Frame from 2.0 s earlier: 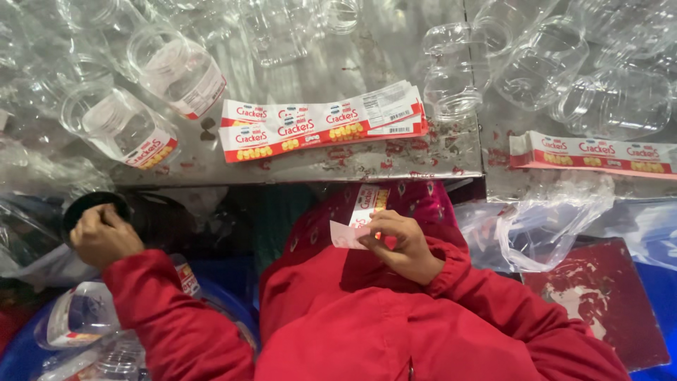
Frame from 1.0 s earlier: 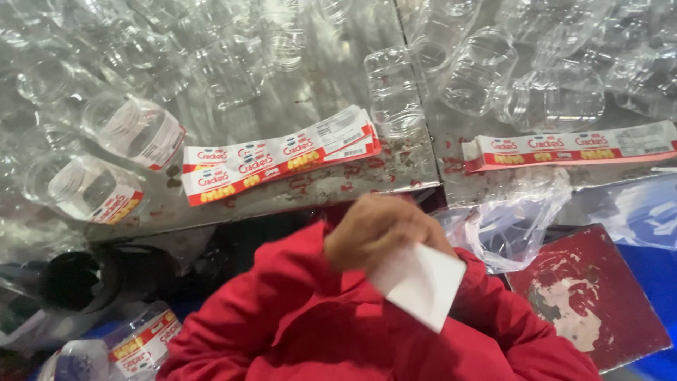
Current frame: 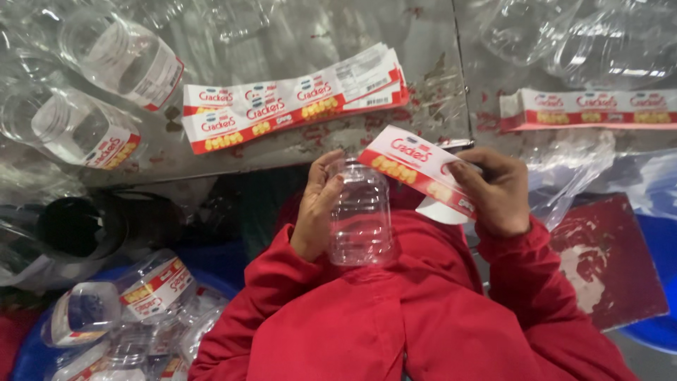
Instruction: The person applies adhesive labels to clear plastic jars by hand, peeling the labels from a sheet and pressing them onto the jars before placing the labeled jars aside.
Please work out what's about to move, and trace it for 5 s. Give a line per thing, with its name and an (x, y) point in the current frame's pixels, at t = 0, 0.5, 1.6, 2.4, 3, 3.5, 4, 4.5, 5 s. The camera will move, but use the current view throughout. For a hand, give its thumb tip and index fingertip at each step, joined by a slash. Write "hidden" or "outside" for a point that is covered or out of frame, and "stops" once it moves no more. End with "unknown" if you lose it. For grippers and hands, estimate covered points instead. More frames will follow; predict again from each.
clear plastic jar: (360, 212) (363, 211) (351, 143) (361, 241) (362, 241) (363, 241) (364, 240) (288, 178) (194, 24)
red and white crackers label: (425, 173) (382, 215) (349, 159) (360, 238) (357, 242) (362, 241) (366, 239) (303, 171) (215, 37)
left hand: (341, 180)/(345, 157) (345, 208)/(346, 151) (338, 186)/(317, 185) (331, 219)/(323, 189) (367, 242)/(358, 213) (371, 252)/(355, 215) (350, 229)/(355, 216) (315, 192)/(264, 154) (210, 11)/outside
right hand: (456, 166)/(452, 161) (417, 205)/(407, 188) (404, 225)/(391, 200) (391, 250)/(376, 247) (383, 240)/(374, 231) (395, 224)/(416, 163) (398, 221)/(406, 174) (409, 206)/(412, 182) (389, 229)/(378, 221)

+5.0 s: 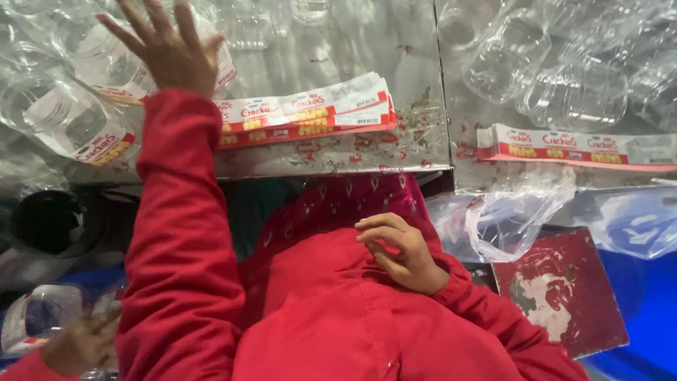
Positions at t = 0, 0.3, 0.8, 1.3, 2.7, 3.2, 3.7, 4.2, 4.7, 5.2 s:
clear plastic jar: (201, 53) (188, 65) stops
red and white crackers label: (220, 66) (199, 87) stops
red and white crackers label: hidden (291, 113) (287, 132) (366, 217) (324, 207) (338, 215) (347, 220) (349, 219) (341, 212) (357, 224)
translucent label backing strip: hidden hidden hidden hidden hidden hidden hidden (456, 196) (535, 190) (549, 188)
left hand: (216, 42)/outside (308, 132)/(303, 109) (297, 136)/(293, 141) (360, 241)/(355, 228) (316, 216)/(314, 217) (363, 241)/(367, 225) (364, 239)/(365, 219) (358, 240)/(356, 220) (345, 229)/(346, 215) (348, 213)/(351, 213)
right hand: (373, 249)/(363, 240) (359, 256)/(349, 248) (354, 260)/(342, 248) (379, 209)/(378, 190) (392, 214)/(397, 189) (368, 228)/(366, 214) (376, 226)/(379, 217) (487, 187)/(490, 192) (529, 189)/(533, 178) (543, 213)/(535, 186)

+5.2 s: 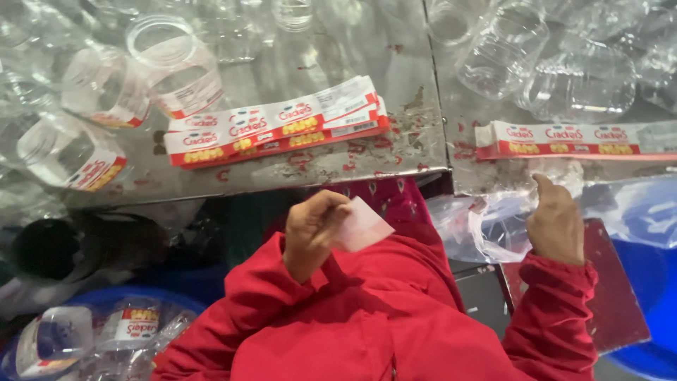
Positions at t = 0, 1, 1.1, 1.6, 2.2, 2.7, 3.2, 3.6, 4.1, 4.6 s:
clear plastic jar: (233, 32) outside (231, 8) (340, 231) (343, 227) (349, 223) (342, 192) (358, 210) (318, 137) (257, 66)
red and white crackers label: (358, 224) (491, 231) (481, 226) (442, 214) (372, 224) (364, 218) (360, 199) (373, 203) (335, 133) (271, 71)
left hand: (348, 213)/(351, 213) (285, 65)/(248, 10) (270, 57)/outside (338, 186)/(334, 174) (336, 220)/(337, 170) (333, 220)/(328, 175) (327, 210)/(315, 211) (355, 238)/(335, 233) (312, 171)/(311, 174) (319, 118)/(313, 91)
right hand: (546, 203)/(538, 176) (494, 216)/(491, 205) (493, 209)/(486, 198) (445, 201)/(445, 183) (396, 214)/(385, 201) (379, 223)/(378, 188) (377, 211)/(364, 211) (379, 216)/(377, 203) (416, 183)/(420, 158) (354, 247)/(345, 242)

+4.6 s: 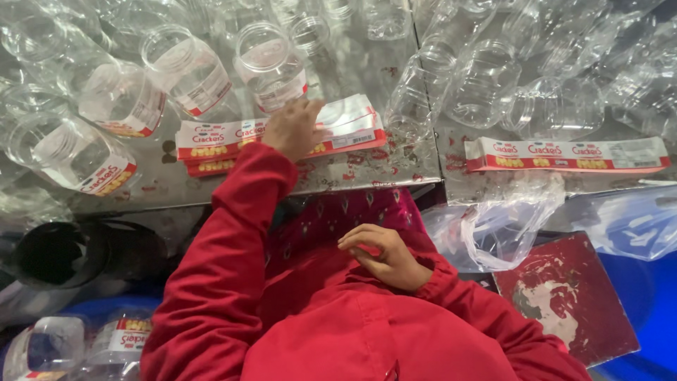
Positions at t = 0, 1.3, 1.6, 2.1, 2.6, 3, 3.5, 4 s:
red and white crackers label: (284, 127) (349, 225) (342, 236) (341, 223) (343, 221) (342, 214) (340, 226) (238, 223)
left hand: (321, 133)/(317, 108) (348, 221)/(345, 211) (339, 223)/(341, 211) (340, 223)/(339, 219) (345, 235)/(347, 225) (347, 237)/(346, 227) (275, 195)/(281, 196) (256, 215)/(237, 204)
right hand: (351, 253)/(342, 248) (360, 226)/(364, 202) (352, 238)/(349, 231) (352, 240)/(350, 234) (359, 242)/(358, 240) (359, 243)/(357, 238) (352, 243)/(351, 237) (499, 163)/(527, 149)

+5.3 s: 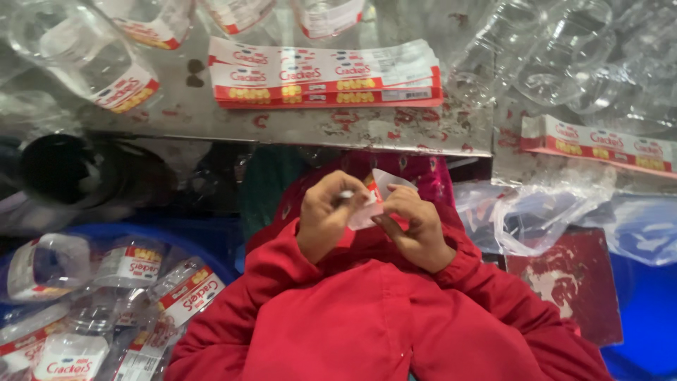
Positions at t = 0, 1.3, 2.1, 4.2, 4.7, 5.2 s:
clear plastic jar: (487, 55) (487, 55) (425, 172) (356, 218) (360, 217) (314, 223)
red and white crackers label: (372, 199) (493, 179) (480, 183) hidden hidden (566, 99)
left hand: (368, 197)/(366, 196) (458, 105)/(462, 53) (436, 180)/(440, 143) (366, 230)/(378, 197) (372, 233)/(393, 194) (330, 223)/(317, 185)
right hand: (376, 218)/(377, 213) (508, 171)/(508, 160) (494, 161)/(493, 157) unknown

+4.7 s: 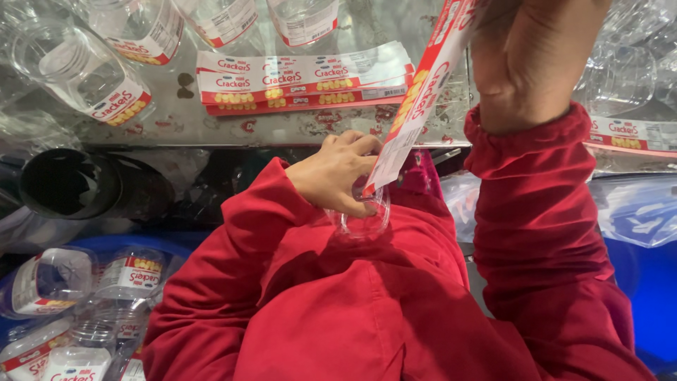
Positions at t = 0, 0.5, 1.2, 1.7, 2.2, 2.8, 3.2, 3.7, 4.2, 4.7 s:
clear plastic jar: (359, 205) (315, 213) (341, 185) (362, 199) (359, 199) (357, 197) (373, 166) (373, 162) (376, 165) (353, 165)
red and white crackers label: hidden (529, 67) (454, 166) (391, 193) (385, 203) (364, 192) (376, 185) (381, 156) (389, 163) (358, 160)
left hand: (370, 216)/(387, 179) (330, 209)/(316, 176) (329, 188)/(317, 122) (323, 170)/(349, 143) (336, 194)/(349, 144) (325, 181)/(330, 148) (316, 152)/(320, 161) (343, 196)/(326, 189) (357, 202)/(337, 193) (339, 182)/(328, 181)

